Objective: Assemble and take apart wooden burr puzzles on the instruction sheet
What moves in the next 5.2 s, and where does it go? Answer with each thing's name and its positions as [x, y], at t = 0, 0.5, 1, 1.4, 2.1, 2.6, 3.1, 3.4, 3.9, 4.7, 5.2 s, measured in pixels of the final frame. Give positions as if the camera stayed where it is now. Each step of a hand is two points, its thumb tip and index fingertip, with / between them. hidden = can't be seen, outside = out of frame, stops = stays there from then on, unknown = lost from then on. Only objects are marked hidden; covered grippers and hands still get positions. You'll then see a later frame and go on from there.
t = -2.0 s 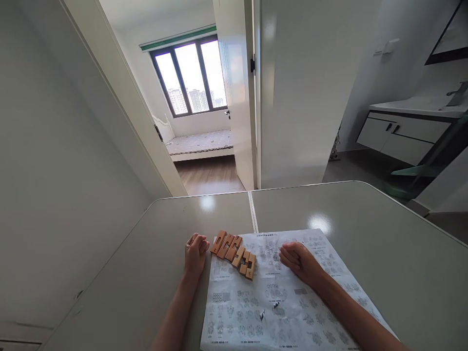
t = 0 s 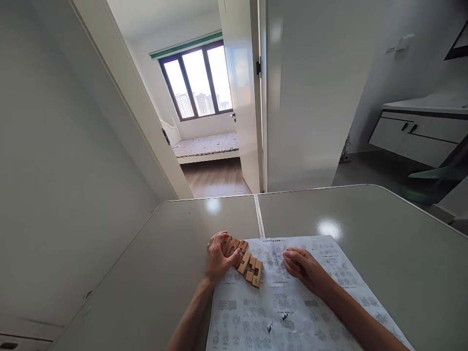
reddish notched wooden puzzle slat: [227, 243] [228, 243] [227, 244] [226, 244] [220, 251] hidden hidden hidden [222, 271] [293, 306] [268, 284]
reddish notched wooden puzzle slat: [233, 247] [232, 246] [232, 247] [231, 248] [224, 251] [224, 251] [224, 254] hidden hidden [283, 279] [260, 264]
reddish notched wooden puzzle slat: [240, 252] [239, 250] [239, 252] [239, 252] [230, 255] [230, 254] [231, 251] [230, 251] [224, 243] [283, 260] [259, 248]
left hand: [238, 250]/[231, 237] [236, 250]/[231, 235] [236, 253]/[232, 236] [235, 253]/[230, 237] [228, 260]/[224, 245] [225, 256]/[228, 249] [231, 253]/[226, 257] [227, 255]/[221, 263] [224, 240]/[223, 252] [284, 255]/[287, 265] [262, 243]/[264, 253]
right hand: [284, 251]/[298, 266] [284, 251]/[298, 267] [284, 251]/[298, 267] [285, 251]/[299, 266] [284, 251]/[299, 267] [284, 251]/[299, 267] [284, 251]/[299, 267] [284, 251]/[299, 267] [283, 252]/[297, 266] [296, 239]/[310, 256] [295, 240]/[307, 253]

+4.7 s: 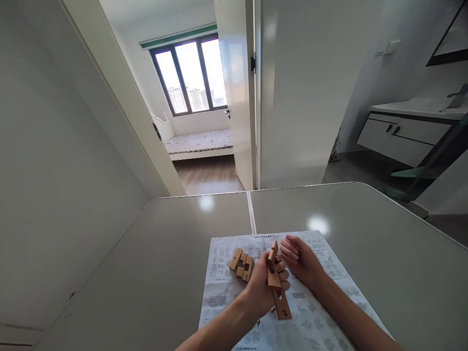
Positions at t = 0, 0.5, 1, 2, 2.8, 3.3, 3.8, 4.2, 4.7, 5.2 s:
reddish notched wooden puzzle slat: [281, 300] [256, 280] [251, 285] [252, 287] [252, 286] [252, 283] [252, 278] [254, 270] [255, 272] [255, 274]
reddish notched wooden puzzle slat: [273, 274] [251, 260] [256, 270] [255, 263] [257, 265] [269, 252] [264, 249] [264, 253] [262, 262] [262, 265]
reddish notched wooden puzzle slat: [273, 255] [250, 244] [260, 249] [259, 256] [260, 259] [270, 244] [268, 245] [268, 243] [268, 248] [268, 249]
left hand: [274, 251]/[277, 261] [253, 240]/[254, 250] [258, 243]/[259, 254] [245, 240]/[261, 245] [247, 240]/[263, 245] [254, 249]/[257, 242] [253, 253]/[255, 242] [250, 249]/[254, 243] [252, 255]/[255, 244] [254, 255]/[257, 244]
right hand: [285, 235]/[299, 252] [285, 236]/[296, 248] [275, 241]/[284, 257] [261, 267]/[271, 280] [265, 270]/[268, 283] [271, 250]/[274, 263] [269, 250]/[273, 264] [269, 251]/[277, 263] [269, 257]/[280, 271] [269, 261]/[281, 272]

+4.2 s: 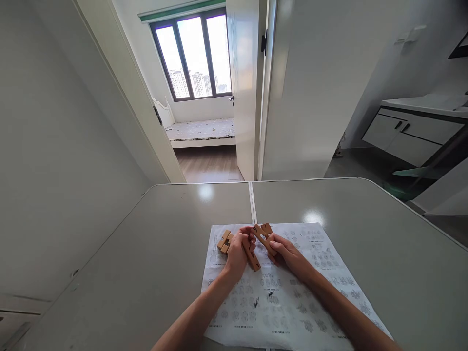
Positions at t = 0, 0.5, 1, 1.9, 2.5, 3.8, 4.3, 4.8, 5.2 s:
reddish notched wooden puzzle slat: [252, 256] [253, 259] [253, 261] [250, 258] [249, 255] [254, 232] stops
reddish notched wooden puzzle slat: [263, 241] [260, 250] [260, 253] [259, 255] [259, 254] [264, 241] stops
left hand: [249, 237]/[253, 231] [251, 242]/[254, 232] [253, 243]/[256, 233] [249, 235]/[258, 233] [243, 235]/[252, 232] [258, 235]/[256, 218] [256, 235]/[257, 219] [256, 234]/[261, 222] [256, 234]/[264, 224]
right hand: [268, 240]/[275, 251] [268, 245]/[278, 259] [267, 249]/[279, 260] [266, 251]/[279, 260] [264, 248]/[277, 260] [273, 233]/[267, 245] [273, 233]/[268, 247] [273, 234]/[271, 251] [272, 233]/[273, 252]

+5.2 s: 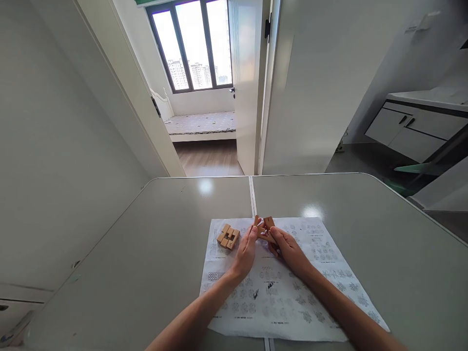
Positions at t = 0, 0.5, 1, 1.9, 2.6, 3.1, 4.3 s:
reddish notched wooden puzzle slat: [256, 224] [256, 224] [258, 224] [263, 234] [263, 235] [263, 233] [261, 230]
reddish notched wooden puzzle slat: [264, 235] [263, 233] [262, 233] [253, 229] [254, 229] [251, 228] [256, 233]
left hand: [255, 228]/[263, 218] [257, 227]/[266, 221] [258, 227]/[267, 221] [260, 230]/[270, 227] [262, 232]/[268, 222] [258, 228]/[268, 220] [267, 235]/[264, 224]
right hand: [272, 227]/[272, 245] [271, 228]/[270, 245] [272, 228]/[270, 246] [269, 230]/[264, 248] [269, 230]/[259, 240] [270, 230]/[263, 241] [277, 224]/[271, 219]

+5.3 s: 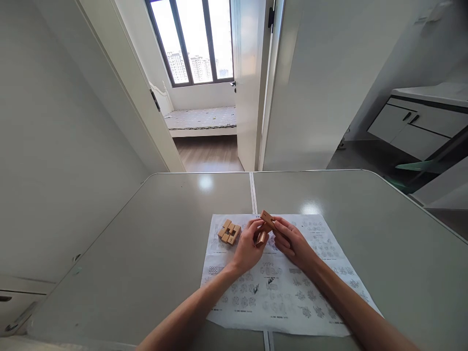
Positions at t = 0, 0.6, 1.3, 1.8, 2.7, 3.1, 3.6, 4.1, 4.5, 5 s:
left hand: [269, 234]/[269, 226] [269, 234]/[270, 225] [269, 234]/[270, 227] [268, 230]/[264, 220] [266, 229]/[257, 209] [270, 234]/[257, 207] [268, 231]/[257, 208] [269, 233]/[255, 207] [274, 239]/[256, 207] [270, 232]/[261, 210]

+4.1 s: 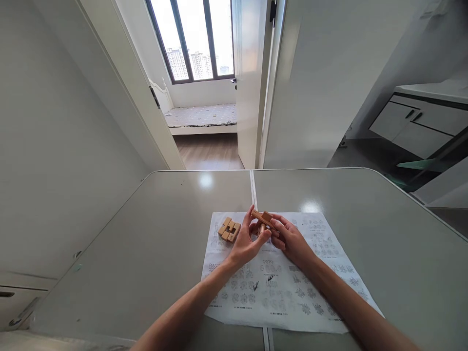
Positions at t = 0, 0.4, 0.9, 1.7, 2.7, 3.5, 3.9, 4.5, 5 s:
reddish notched wooden puzzle slat: [264, 219] [264, 219] [264, 221] [264, 224] [264, 225] [262, 228] [261, 229] [260, 231] [259, 233]
left hand: [269, 231]/[255, 205] [273, 236]/[256, 205] [270, 230]/[260, 208] [253, 219]/[259, 212] [255, 220]/[257, 211] [249, 217]/[257, 216] stops
right hand: [272, 220]/[266, 217] [273, 220]/[268, 219] [273, 219]/[270, 220] [270, 222]/[266, 223] [267, 223]/[264, 225] [264, 229]/[261, 226] stops

